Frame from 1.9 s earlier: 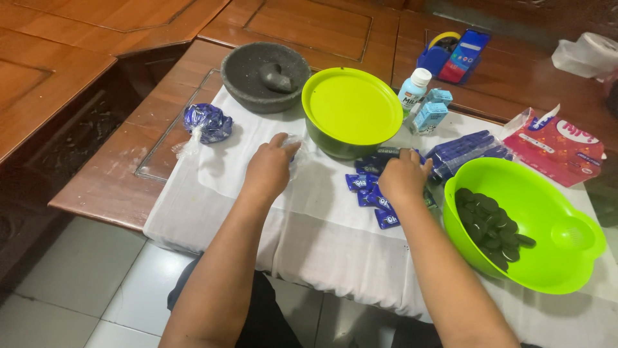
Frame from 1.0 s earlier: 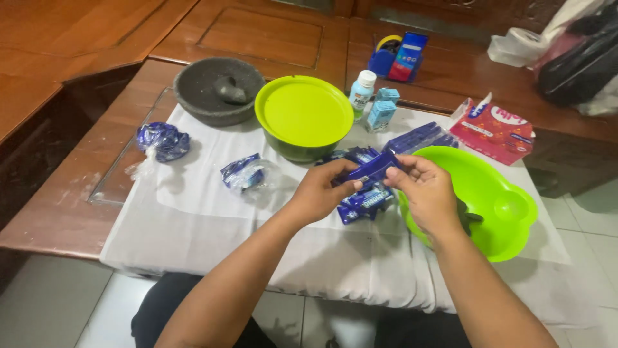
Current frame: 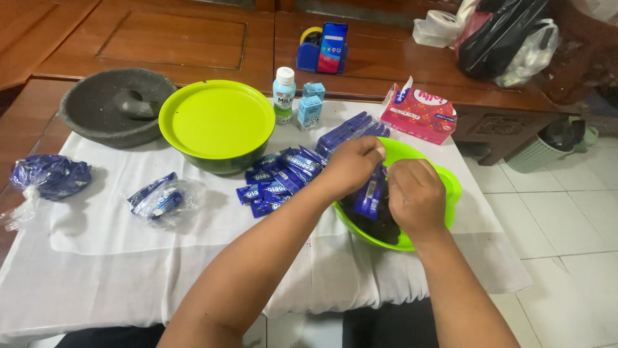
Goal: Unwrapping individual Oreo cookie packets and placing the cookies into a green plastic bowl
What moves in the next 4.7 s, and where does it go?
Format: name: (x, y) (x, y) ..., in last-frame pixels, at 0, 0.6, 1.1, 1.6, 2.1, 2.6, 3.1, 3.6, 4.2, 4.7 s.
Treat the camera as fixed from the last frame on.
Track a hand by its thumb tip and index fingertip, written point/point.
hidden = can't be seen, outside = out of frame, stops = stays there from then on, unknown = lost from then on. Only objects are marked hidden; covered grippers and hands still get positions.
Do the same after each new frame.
open clear plastic bag of wrappers: (164, 200) (164, 200) (164, 200) (164, 200) (164, 200) (166, 193) (168, 194) (183, 186) (170, 186) (158, 183)
blue cookie packet: (370, 193) (380, 172) (382, 177) (385, 191) (371, 186) (263, 191) (163, 188) hidden hidden hidden
left hand: (381, 153)/(385, 159) (378, 133)/(383, 138) (365, 150)/(364, 153) (368, 162)/(361, 164) (351, 168)/(346, 143) (171, 202)/(149, 193) (154, 177)/(158, 179) (162, 190)/(167, 181) (156, 200)/(154, 186) (145, 194)/(142, 183)
right hand: (392, 165)/(386, 172) (396, 173)/(391, 178) (433, 161)/(435, 158) (427, 171)/(427, 164) (380, 179)/(387, 156) (275, 187)/(279, 176) (181, 192)/(166, 192) (191, 215)/(183, 206) (185, 214)/(173, 213) (269, 203)/(268, 183)

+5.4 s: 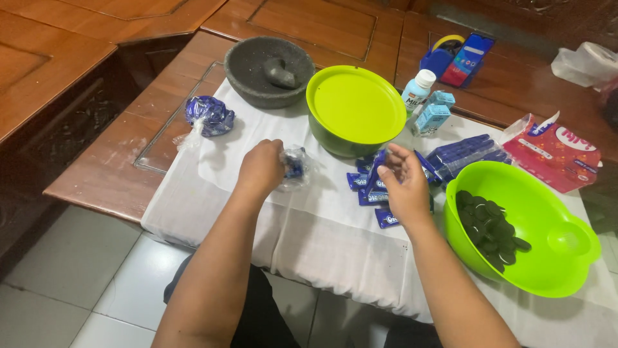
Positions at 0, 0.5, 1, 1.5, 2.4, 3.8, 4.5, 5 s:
blue cookie packet: (375, 172) (383, 173) (391, 179) (486, 192) (533, 237) (507, 228) (488, 208) (317, 164)
left hand: (277, 167)/(278, 154) (300, 165)/(285, 148) (373, 195)/(367, 186) (463, 181)/(457, 179) (543, 190)/(539, 195) (521, 189)/(529, 177) (327, 155)/(313, 125) (296, 160)/(288, 161)
right hand: (380, 170)/(389, 147) (400, 168)/(404, 145) (427, 178)/(416, 153) (507, 195)/(517, 182) (574, 210)/(567, 213) (566, 224)/(571, 219) (499, 209)/(512, 200) (331, 161)/(337, 155)

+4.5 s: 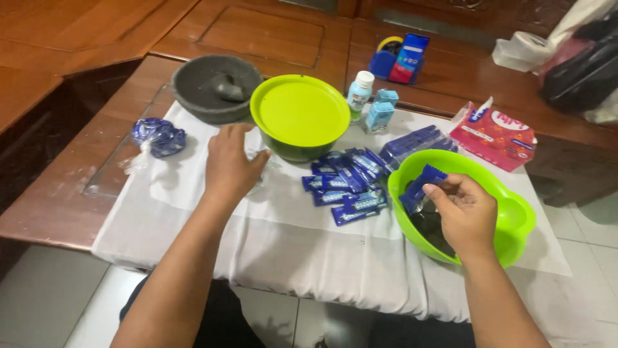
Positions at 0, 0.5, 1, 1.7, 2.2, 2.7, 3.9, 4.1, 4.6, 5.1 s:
blue cookie packet: (421, 189) (264, 167) hidden hidden hidden hidden hidden hidden hidden hidden
blue cookie packet: hidden hidden hidden hidden hidden hidden (404, 176) (441, 177) (469, 171) (470, 182)
left hand: (266, 156)/(250, 130) (247, 166)/(241, 168) (245, 162)/(251, 167) (235, 172)/(245, 156) (252, 169)/(249, 156) (240, 170)/(245, 152) (386, 167)/(378, 145) (415, 165)/(417, 165) (449, 171)/(443, 175) (467, 178)/(473, 176)
right hand: (431, 188)/(440, 178) (277, 163)/(282, 156) (233, 209)/(242, 184) (241, 190)/(247, 177) (258, 189)/(257, 167) (317, 162)/(315, 160) (436, 185)/(433, 173) (453, 195)/(463, 170) (505, 173)/(500, 173) (477, 184)/(486, 177)

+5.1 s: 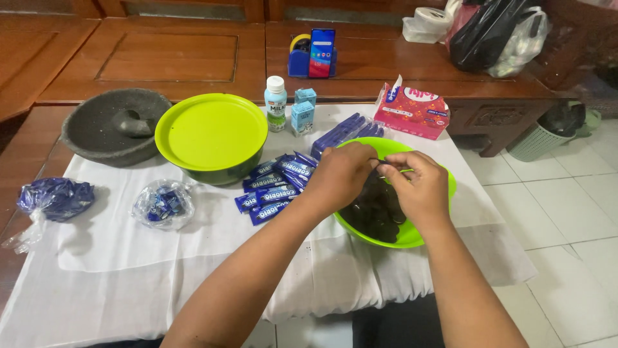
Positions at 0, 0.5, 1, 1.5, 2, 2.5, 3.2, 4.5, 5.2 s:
open clear plastic bag of wrappers: (164, 204) (164, 204) (164, 204) (164, 204) (164, 204) (163, 200) (162, 194) (154, 191) (146, 203)
blue cookie packet: (377, 166) (362, 199) (353, 170) (381, 182) (358, 199) (260, 194) hidden hidden hidden
left hand: (372, 164)/(377, 160) (372, 151)/(376, 156) (342, 136)/(342, 141) (349, 156)/(346, 165) (367, 170)/(365, 152) (152, 201)/(118, 185) (146, 192)/(150, 189) (151, 196)/(151, 183) (202, 192)/(205, 188)
right hand: (384, 167)/(389, 158) (378, 164)/(376, 171) (387, 200)/(387, 206) (426, 157)/(427, 160) (363, 189)/(369, 183) (260, 197)/(265, 176) (143, 225)/(145, 216) (294, 174)/(296, 160) (256, 204)/(260, 197)

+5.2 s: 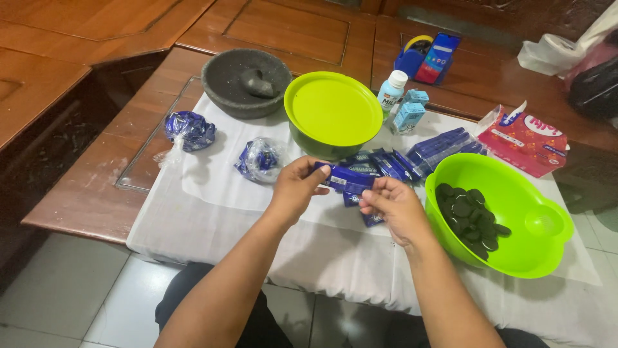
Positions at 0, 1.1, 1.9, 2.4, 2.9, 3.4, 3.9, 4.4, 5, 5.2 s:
open clear plastic bag of wrappers: (261, 160) (261, 160) (261, 160) (261, 160) (261, 160) (269, 159) (275, 158) (267, 158) stops
blue cookie packet: (346, 179) (496, 223) (507, 208) (498, 222) (442, 197) (283, 151) hidden hidden hidden hidden
left hand: (327, 168)/(328, 165) (515, 185)/(513, 190) (468, 177)/(460, 184) (525, 193)/(540, 174) (313, 150)/(296, 120) (266, 152)/(255, 156) (273, 147)/(270, 158) (256, 162)/(252, 151) stops
right hand: (366, 193)/(371, 188) (534, 197)/(528, 199) (596, 206)/(596, 208) (514, 209)/(516, 209) (457, 188)/(467, 173) (298, 146)/(296, 141) (268, 189)/(273, 175) (281, 180)/(267, 174) (278, 178)/(275, 180) (277, 180)/(281, 178)

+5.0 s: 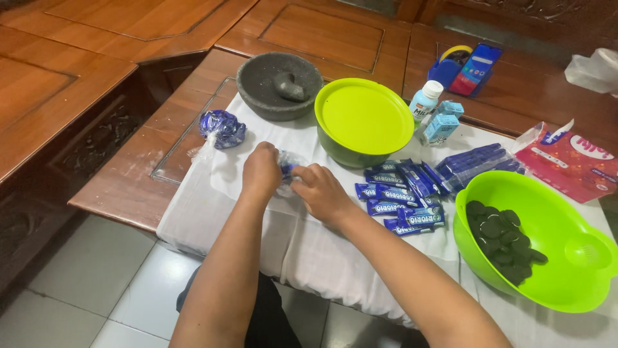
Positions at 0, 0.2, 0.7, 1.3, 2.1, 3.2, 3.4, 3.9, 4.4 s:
blue cookie packet: hidden hidden hidden hidden (407, 192) (531, 207) (556, 221) (534, 242) (509, 215)
left hand: (272, 163)/(272, 153) (274, 165)/(275, 155) (292, 170)/(279, 161) (286, 171)/(280, 149) (390, 180)/(384, 168) (523, 178)/(519, 175) (559, 197)/(559, 172) (560, 216)/(553, 220) (488, 172)/(482, 176)
right hand: (299, 186)/(296, 188) (298, 188)/(302, 187) (298, 199)/(301, 189) (389, 175)/(387, 163) (415, 215)/(421, 189) (552, 236)/(549, 228) (579, 230)/(571, 222) (573, 227)/(569, 229) (602, 254)/(601, 259)

